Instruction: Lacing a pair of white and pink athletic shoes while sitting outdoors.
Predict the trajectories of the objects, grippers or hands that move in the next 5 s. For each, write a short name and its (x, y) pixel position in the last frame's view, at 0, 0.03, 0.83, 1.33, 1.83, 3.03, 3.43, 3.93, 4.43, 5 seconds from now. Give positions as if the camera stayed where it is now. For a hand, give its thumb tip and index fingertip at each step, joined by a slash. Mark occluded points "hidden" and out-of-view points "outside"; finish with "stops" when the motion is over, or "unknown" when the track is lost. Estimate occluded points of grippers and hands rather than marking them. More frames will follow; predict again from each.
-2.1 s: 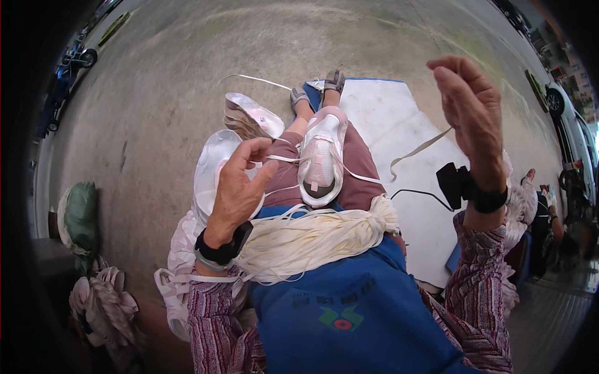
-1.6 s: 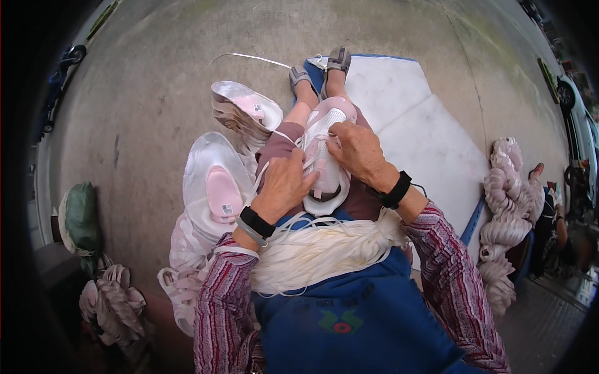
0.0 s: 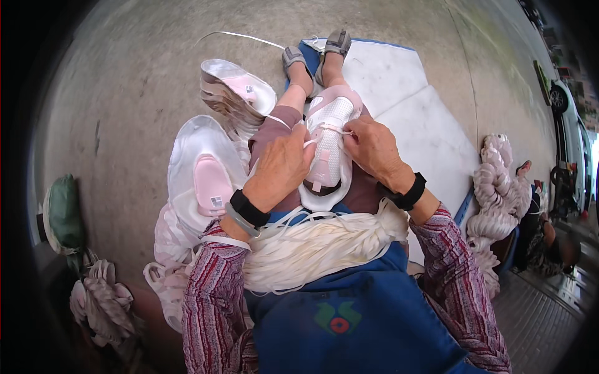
flat white shoelace: (328, 129) (327, 129) (324, 125) (331, 124) (332, 124) (328, 130) (330, 130) (314, 129) (319, 130) (315, 134)
left hand: (319, 151)/(305, 135) (318, 149)/(305, 132) (325, 158)/(307, 136) (318, 126)/(315, 120) (321, 126)/(317, 121) (319, 132)/(316, 124) (319, 130)/(317, 123) (290, 125)/(291, 130) (310, 135)/(300, 134) (308, 173)/(299, 175)
right hand: (345, 134)/(348, 130) (345, 135)/(348, 132) (339, 121)/(344, 117) (341, 132)/(346, 129) (341, 130)/(348, 123) (334, 142)/(340, 136) (335, 140)/(345, 131) (332, 145)/(341, 136) (330, 144)/(340, 135) (326, 152)/(339, 140)

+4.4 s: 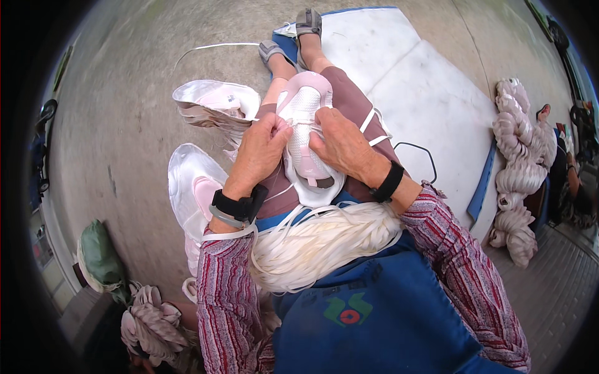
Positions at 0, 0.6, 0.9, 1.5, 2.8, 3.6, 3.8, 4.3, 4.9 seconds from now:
flat white shoelace: (299, 123) (294, 129) (290, 130) (291, 133) (293, 127) (301, 128) (304, 125) (306, 148) (269, 176)
left hand: (290, 131)/(282, 133) (297, 171)/(290, 174) (274, 169)/(269, 169) (263, 185)/(251, 189) (298, 158)/(287, 157) (318, 170)/(288, 167) (315, 172)/(287, 169) (278, 193)/(289, 198) (216, 207)/(241, 204)
right hand: (314, 134)/(323, 122) (313, 143)/(324, 127) (315, 137)/(327, 125) (319, 132)/(321, 122) (333, 135)/(336, 129) (329, 162)/(336, 144) (338, 158)/(344, 148) (296, 284)/(303, 275) (356, 223)/(360, 215)

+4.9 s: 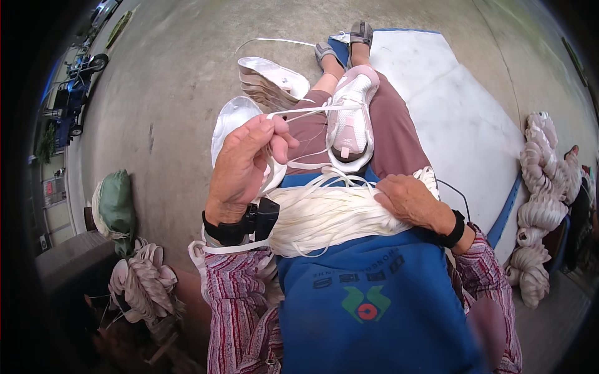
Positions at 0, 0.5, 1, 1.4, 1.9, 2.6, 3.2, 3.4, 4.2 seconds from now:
flat white shoelace: (316, 109) (279, 114) (272, 123) (335, 158) (346, 133) (351, 110) (342, 101) (347, 108) (354, 114)
left hand: (266, 122)/(287, 129) (183, 136)/(211, 135) (187, 155)/(218, 155) (310, 290)/(312, 297) (332, 134)/(333, 141) (294, 124)/(302, 133) (127, 183)/(129, 178) (120, 196)/(122, 189) (323, 110)/(326, 110)
right hand: (379, 197)/(385, 192) (388, 203)/(390, 201) (356, 165)/(352, 169) (321, 157)/(296, 164) (337, 190)/(344, 186) (399, 154)/(397, 164) (433, 137)/(432, 149) (434, 134)/(434, 138) (375, 125)/(379, 123)

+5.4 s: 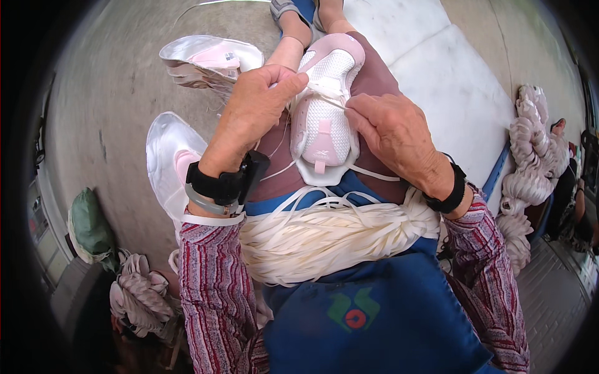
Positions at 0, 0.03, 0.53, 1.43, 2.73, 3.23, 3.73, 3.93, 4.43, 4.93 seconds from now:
left hand: (305, 77)/(299, 94) (304, 76)/(299, 94) (280, 104)/(273, 114) (284, 120)/(282, 118) (289, 96)/(286, 102) (294, 95)/(291, 103) (292, 100)/(287, 98) (291, 100)/(288, 94) (298, 115)/(292, 95) (299, 123)/(300, 104)
right hand: (348, 117)/(354, 105) (348, 115)/(353, 105) (403, 94)/(407, 107) (405, 139)/(405, 138) (359, 100)/(358, 98) (358, 105)/(357, 104) (355, 104)/(359, 105) (351, 103)/(353, 102) (350, 105)/(353, 106) (342, 112)/(349, 112)

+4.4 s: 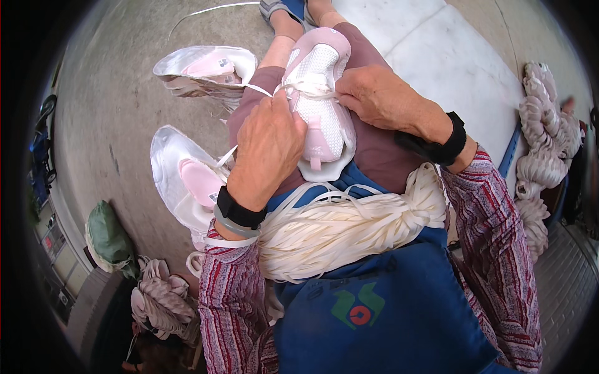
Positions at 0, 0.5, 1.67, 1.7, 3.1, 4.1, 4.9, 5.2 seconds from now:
flat white shoelace: (313, 92) (314, 94) (323, 94) (323, 94) (329, 95) (306, 87) (301, 84) (297, 82)
left hand: (293, 113)/(286, 94) (296, 121)/(294, 102) (319, 110)/(314, 96) (319, 110)/(315, 98) (329, 113)/(330, 103) (311, 124)/(303, 107) (290, 117)/(286, 97) (285, 114)/(285, 96)
right hand: (346, 98)/(349, 98) (339, 105)/(346, 104) (347, 105)/(346, 97) (347, 108)/(347, 97) (353, 124)/(352, 114) (330, 118)/(325, 111) (304, 117)/(309, 102) (296, 106)/(304, 96)

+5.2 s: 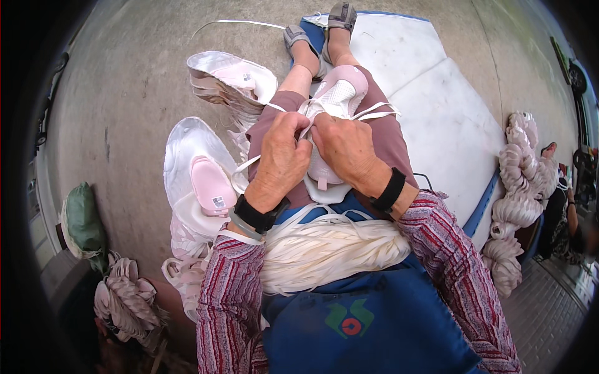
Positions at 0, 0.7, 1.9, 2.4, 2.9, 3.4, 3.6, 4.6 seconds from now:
flat white shoelace: (318, 111) (339, 125) (353, 129) (337, 129) (330, 120) (332, 127) stops
left hand: (302, 137)/(306, 121) (315, 149)/(312, 134) (335, 179)/(341, 147) (315, 130)/(313, 121) (315, 124)/(311, 117) (312, 126)/(312, 130) (310, 124)/(307, 128) (317, 135)/(302, 140)
right hand: (314, 131)/(322, 125) (369, 172)/(374, 168) (531, 217)/(527, 222) (357, 164)/(359, 150) (339, 163)/(338, 153) (340, 177)/(345, 170) (360, 173)/(364, 171) (331, 193)/(342, 194)

